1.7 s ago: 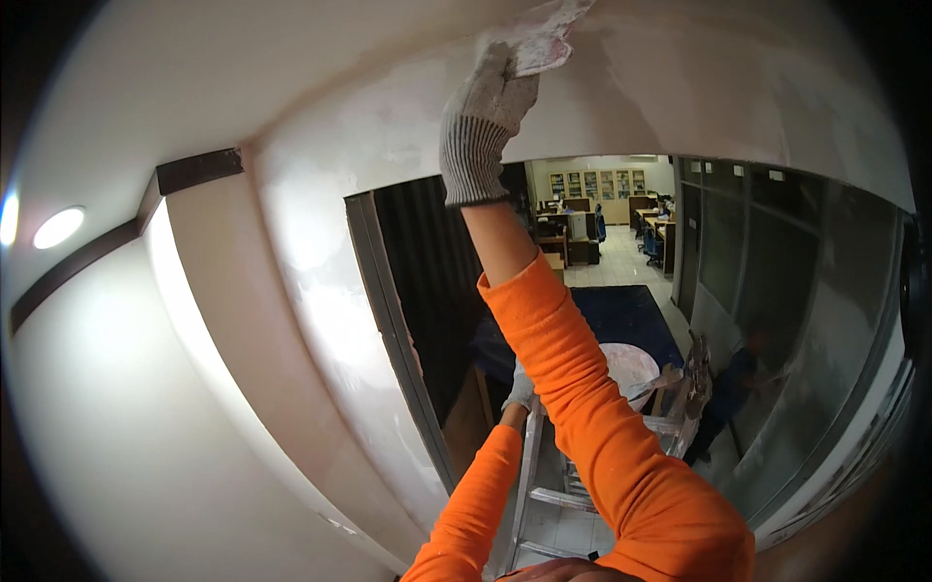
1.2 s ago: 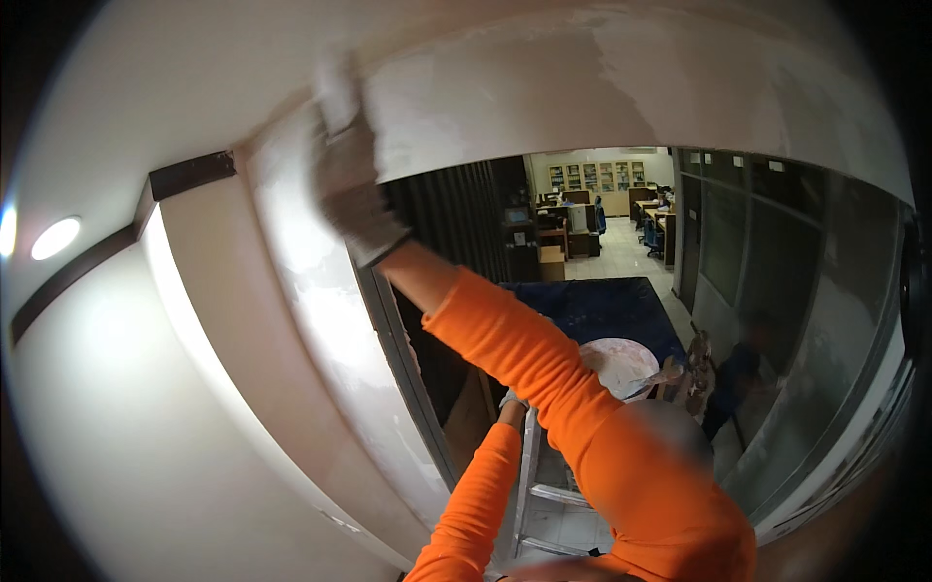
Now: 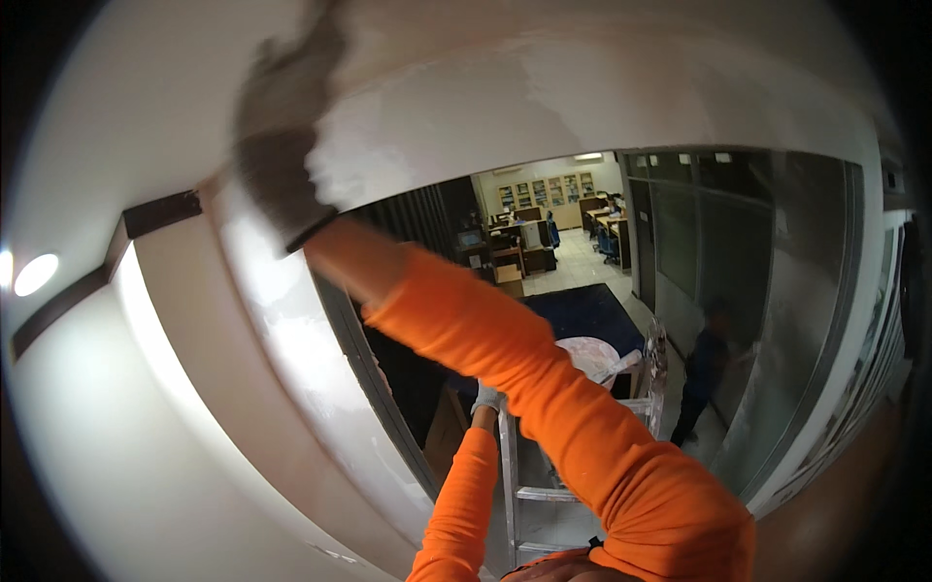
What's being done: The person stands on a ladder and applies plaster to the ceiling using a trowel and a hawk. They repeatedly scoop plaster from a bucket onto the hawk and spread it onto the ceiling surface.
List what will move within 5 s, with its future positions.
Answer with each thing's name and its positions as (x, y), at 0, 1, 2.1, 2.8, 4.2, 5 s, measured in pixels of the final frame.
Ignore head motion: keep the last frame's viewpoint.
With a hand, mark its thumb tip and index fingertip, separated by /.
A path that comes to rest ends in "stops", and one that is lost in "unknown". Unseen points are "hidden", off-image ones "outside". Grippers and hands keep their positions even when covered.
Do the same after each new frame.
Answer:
wide pink plastering blade: (329, 17) (169, 323) (602, 458) (542, 455) (552, 444) (553, 442)
left hand: (522, 344)/(508, 327) (519, 348)/(508, 331) (585, 493)/(591, 465) (519, 438)/(528, 431) (565, 420)/(539, 403) (559, 420)/(539, 392)
right hand: (304, 38)/(337, 13) (220, 319)/(183, 295) (606, 478)/(619, 461) (621, 388)/(618, 372) (555, 379)/(554, 377) (631, 345)/(616, 345)

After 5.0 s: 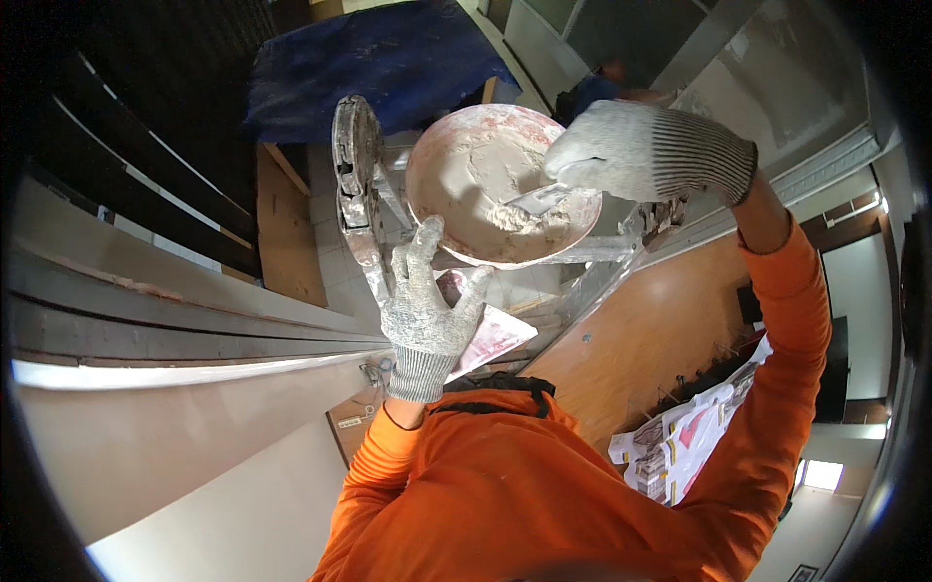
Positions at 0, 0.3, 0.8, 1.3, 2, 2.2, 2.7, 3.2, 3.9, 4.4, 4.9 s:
wide pink plastering blade: (484, 329) (464, 355) (496, 382) (549, 380) (588, 372) (605, 361) (604, 353) (613, 354) (601, 341) (604, 341) (611, 333)
small metal putty knife: (545, 198) (574, 168) (623, 311) (640, 348) (684, 327) (663, 332) (660, 326) (673, 339) (690, 329) (692, 316) (649, 325)
left hand: (477, 273)/(433, 228) (428, 290)/(384, 242) (426, 310)/(441, 329) (509, 309)/(511, 330) (558, 334)/(577, 316) (570, 324)/(590, 308) (578, 315)/(604, 294) (586, 314)/(612, 291) (571, 296)/(590, 270) (575, 321)/(591, 284) (572, 299)/(612, 283)
right hand: (619, 159)/(580, 142) (623, 160)/(601, 152) (634, 331)/(613, 317) (585, 392)/(613, 336) (635, 351)/(648, 307) (602, 345)/(640, 304) (593, 356)/(635, 309) (599, 359)/(648, 320) (644, 346)/(655, 320) (650, 346)/(655, 315) (595, 345)/(616, 308)

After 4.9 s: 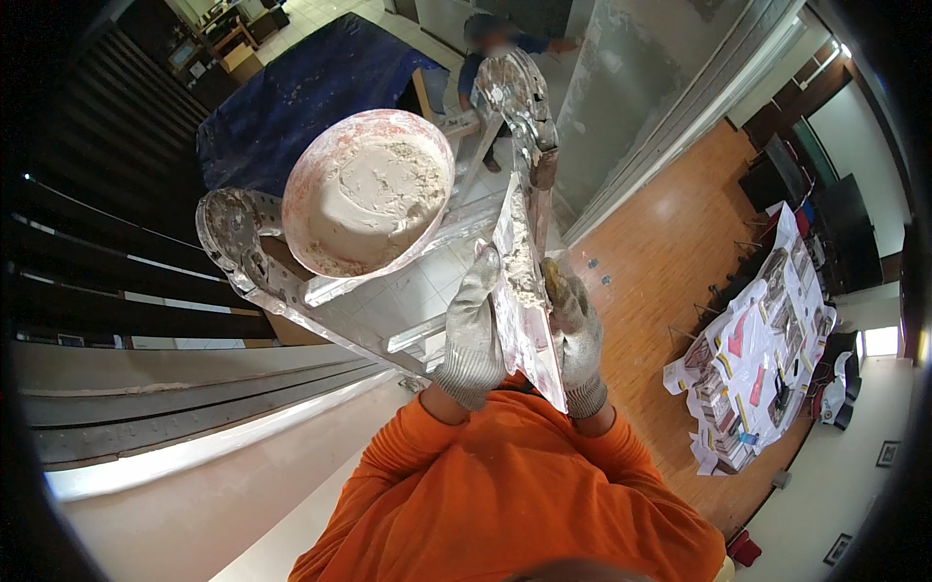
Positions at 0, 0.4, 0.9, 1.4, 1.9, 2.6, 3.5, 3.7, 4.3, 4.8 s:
wide pink plastering blade: (524, 295) (497, 288) (531, 292) (502, 290) (495, 317) (438, 333) (507, 248) (598, 239) (738, 182) hidden
small metal putty knife: (550, 276) (559, 254) (571, 269) (540, 265) (541, 257) (519, 217) (404, 210) stops
left hand: (466, 275)/(507, 242) (450, 270)/(477, 250) (479, 277)/(507, 250) (438, 280)/(458, 237) (433, 297)/(460, 260) (377, 305)/(402, 283) (415, 275)/(426, 217) (530, 274)/(529, 245) (523, 249)/(528, 238) (219, 192)/(190, 178)
right hand: (531, 308)/(541, 262) (561, 298)/(568, 255) (541, 291)/(564, 254) (530, 311)/(535, 272) (573, 262)/(540, 297) (530, 254)/(524, 247) (523, 313)/(535, 269) (613, 295)/(616, 262) (694, 241)/(716, 212) unknown

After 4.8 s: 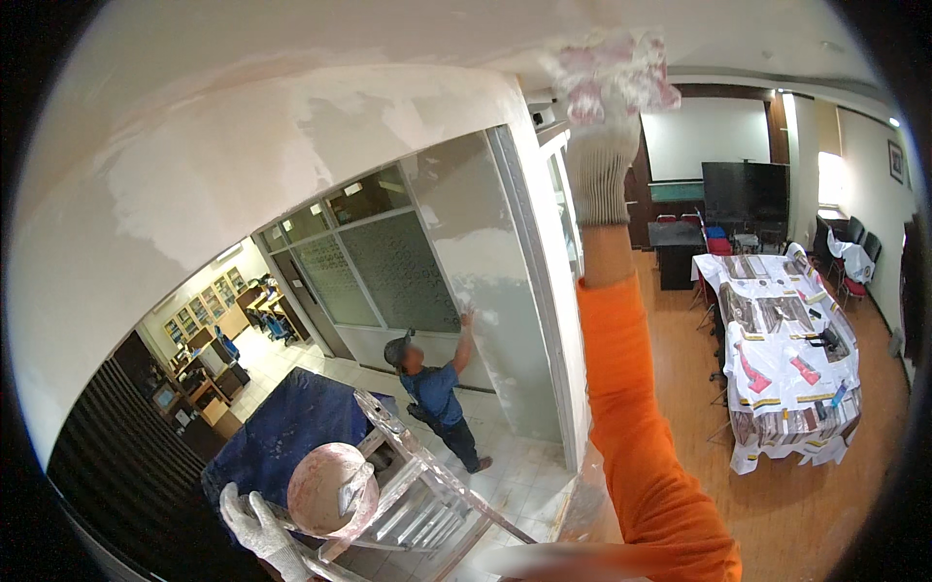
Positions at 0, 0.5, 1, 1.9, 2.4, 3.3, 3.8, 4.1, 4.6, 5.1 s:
wide pink plastering blade: (615, 79) (572, 24) (572, 17) (572, 8) outside (576, 42) (529, 42) (580, 64) hidden hidden
left hand: (246, 503)/(225, 494) (243, 505)/(232, 493) (243, 507)/(239, 497) (248, 501)/(243, 493) (251, 494)/(246, 488) (245, 507)/(242, 499) (240, 504)/(236, 496) (238, 509)/(234, 501) stops
right hand: (576, 114)/(579, 99) outside/(557, 1) outside (562, 9)/(555, 1) outside (571, 36)/(562, 29) (537, 35)/(529, 28) (571, 47)/(564, 44) (533, 4)/(520, 5) (584, 31)/(576, 33)

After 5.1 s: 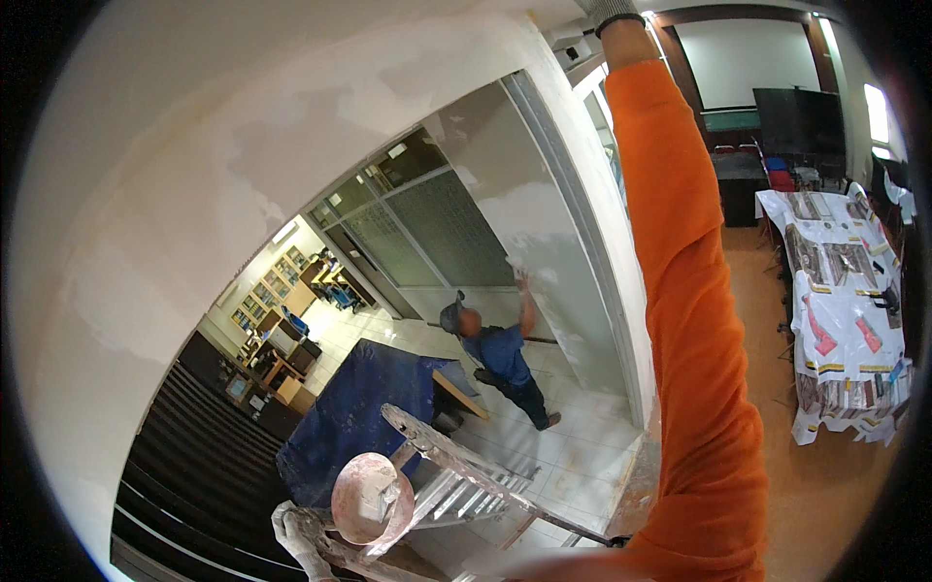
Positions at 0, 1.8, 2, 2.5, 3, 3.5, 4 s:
left hand: (288, 513)/(286, 506) (296, 487)/(294, 488) (294, 489)/(292, 489) (294, 489)/(293, 489) (294, 492)/(291, 492) (293, 483)/(291, 482) (288, 500)/(285, 499)

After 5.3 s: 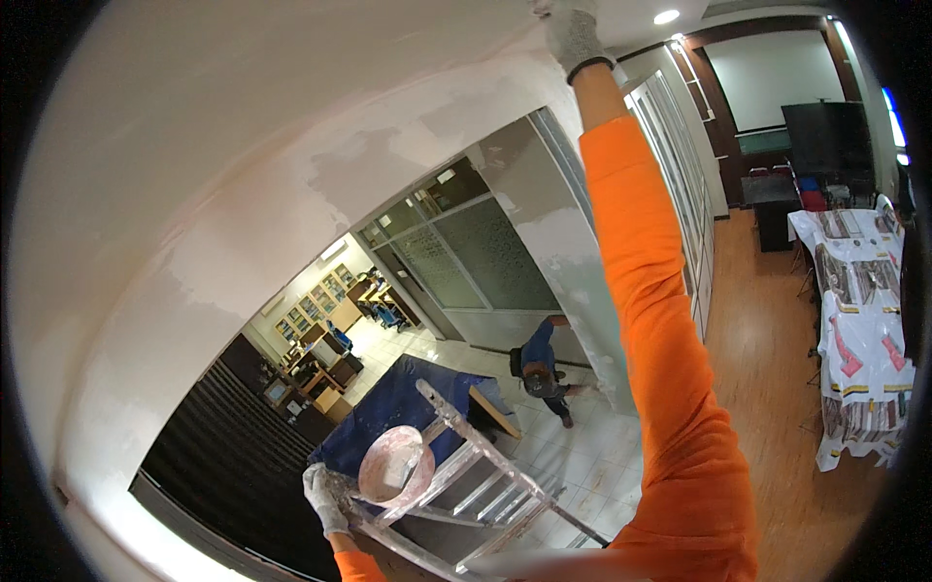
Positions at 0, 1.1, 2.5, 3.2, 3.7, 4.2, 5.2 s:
wide pink plastering blade: (556, 7) (380, 80) hidden (63, 287) (172, 102) (265, 78) (449, 93)
right hand: (550, 1)/outside (338, 120)/(342, 130) unknown

